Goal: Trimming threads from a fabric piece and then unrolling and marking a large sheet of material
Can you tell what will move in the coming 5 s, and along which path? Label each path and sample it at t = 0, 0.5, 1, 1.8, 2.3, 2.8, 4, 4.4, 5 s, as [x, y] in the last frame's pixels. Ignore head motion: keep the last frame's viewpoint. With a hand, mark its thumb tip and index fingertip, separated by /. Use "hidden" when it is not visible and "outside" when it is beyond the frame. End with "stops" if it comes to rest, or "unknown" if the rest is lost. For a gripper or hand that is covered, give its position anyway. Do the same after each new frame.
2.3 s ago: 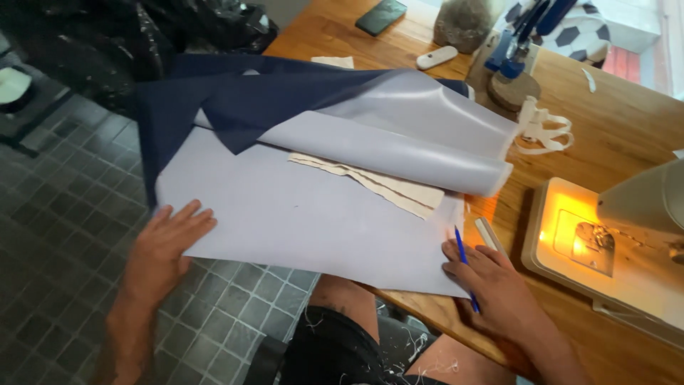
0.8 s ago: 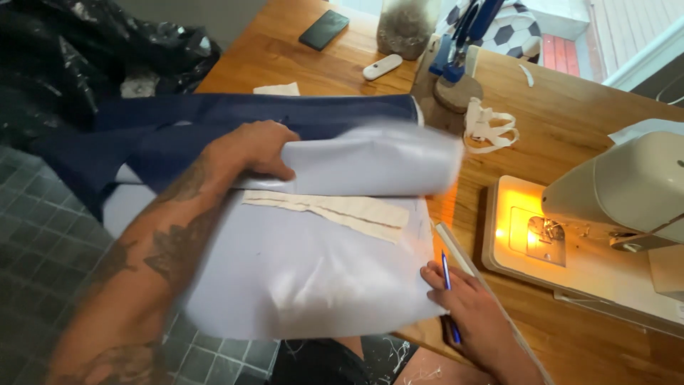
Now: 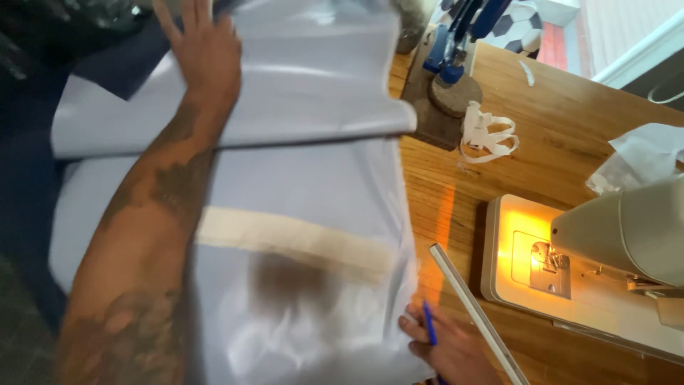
large navy and grey fabric sheet: [251, 182] [242, 186] [258, 190] [251, 204] [249, 209] [242, 212] [243, 200] [252, 220] [249, 239]
cream fabric strip: [294, 241] [294, 241] [294, 241] [465, 155] [483, 152] stops
blue pen: [433, 337] [415, 338] [443, 340] [460, 349] [456, 334] [465, 328] [576, 366] stops
left hand: [234, 38]/[230, 32] [237, 118]/[243, 104] [299, 127]/[288, 61] [474, 155]/[464, 106] outside/[238, 340] [64, 383]/[135, 342] [248, 370]/[270, 375] [275, 377]/outside outside
right hand: [416, 344]/[406, 321] [397, 350]/[389, 343] [419, 359]/[414, 331] [433, 350]/[427, 339] [432, 333]/[423, 326] [445, 330]/[438, 332] unknown

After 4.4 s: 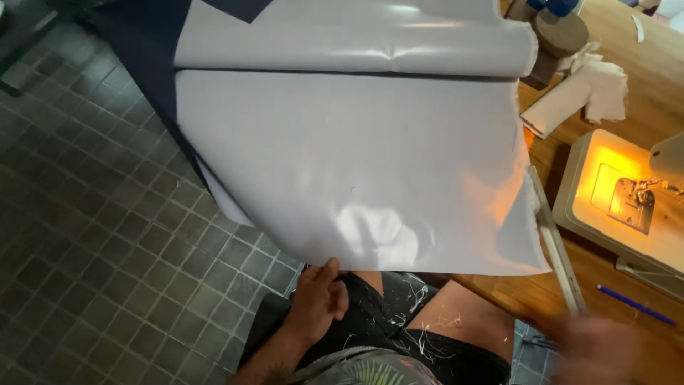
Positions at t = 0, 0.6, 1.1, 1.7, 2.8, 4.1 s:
large navy and grey fabric sheet: [342, 118] [341, 129] stops
small thread snips: hidden [357, 299] [357, 286] [355, 277] [354, 280] [351, 261]
left hand: [337, 260]/[338, 284] [350, 267]/[348, 284] [347, 270]/[357, 288] [346, 270]/[346, 290] [340, 266]/[341, 279] [336, 270]/[341, 271]

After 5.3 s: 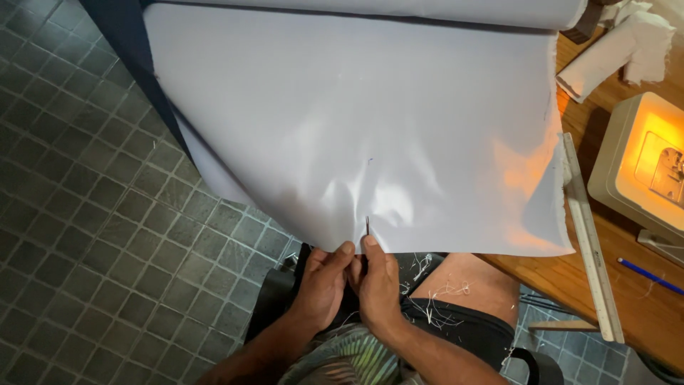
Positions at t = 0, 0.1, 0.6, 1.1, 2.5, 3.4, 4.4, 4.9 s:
small thread snips: [368, 233] [367, 235] [366, 242] [390, 240] [366, 227] [365, 218] [368, 196] [369, 188]
left hand: [349, 246]/[360, 228] [350, 245]/[360, 229] [348, 246]/[356, 231] [353, 243]/[360, 258] [351, 248]/[354, 275] [343, 247]/[346, 261] [346, 252]/[351, 259] [345, 257]/[353, 260]
right hand: [369, 238]/[361, 284] [370, 238]/[360, 284] [371, 242]/[358, 288] [394, 241]/[391, 291] [369, 230]/[361, 266] [369, 222]/[351, 247] [373, 201]/[358, 223] [373, 194]/[358, 212]

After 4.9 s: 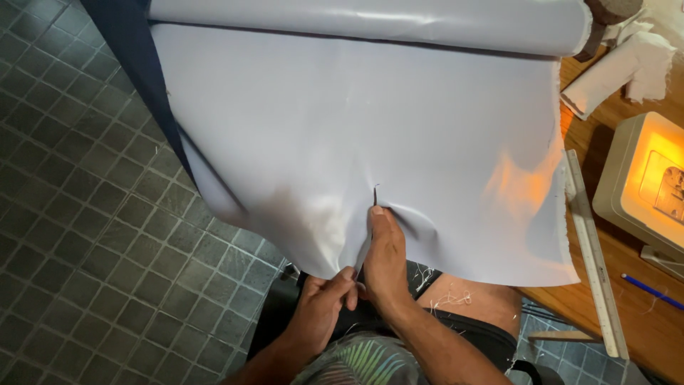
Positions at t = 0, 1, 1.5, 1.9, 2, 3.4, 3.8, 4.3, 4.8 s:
large navy and grey fabric sheet: [363, 110] [361, 115] [358, 116] [357, 116] [357, 117] [390, 87] [378, 77] [376, 67] [386, 70]
small thread snips: [375, 204] [374, 203] [372, 213] [371, 215] [370, 217] hidden [452, 199] [472, 209] [540, 216]
left hand: [351, 271]/[358, 274] [348, 283]/[350, 303] [342, 280]/[351, 265] [341, 281]/[352, 276] [340, 285]/[350, 269] [426, 210]/[411, 230] [396, 137]/[398, 131] [424, 200]/[434, 174] [417, 200]/[432, 170]
right hand: [380, 211]/[364, 228] [378, 208]/[361, 230] [376, 217]/[355, 236] [376, 219]/[358, 240] [376, 224]/[361, 254] [598, 229]/[597, 215] [479, 233]/[460, 206] [451, 216]/[475, 184] [514, 216]/[558, 179]

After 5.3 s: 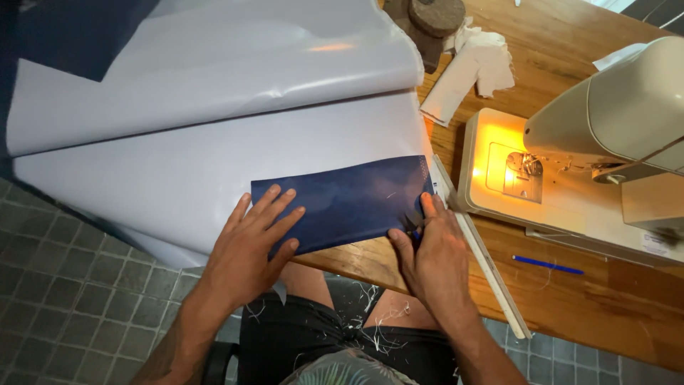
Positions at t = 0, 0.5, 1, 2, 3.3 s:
large navy and grey fabric sheet: [235, 130] [239, 130] [233, 134] [232, 136] [218, 143]
small thread snips: [414, 228] [433, 224] [429, 235] [423, 255] [432, 243]
left hand: [296, 241]/[306, 209] [303, 238]/[307, 207] [299, 240]/[304, 207] [305, 241]/[322, 214] [267, 276]/[277, 256]
right hand: [389, 232]/[424, 200] [402, 220]/[439, 221] [302, 289]/[314, 245] [412, 252]/[429, 220] [422, 245]/[430, 230]

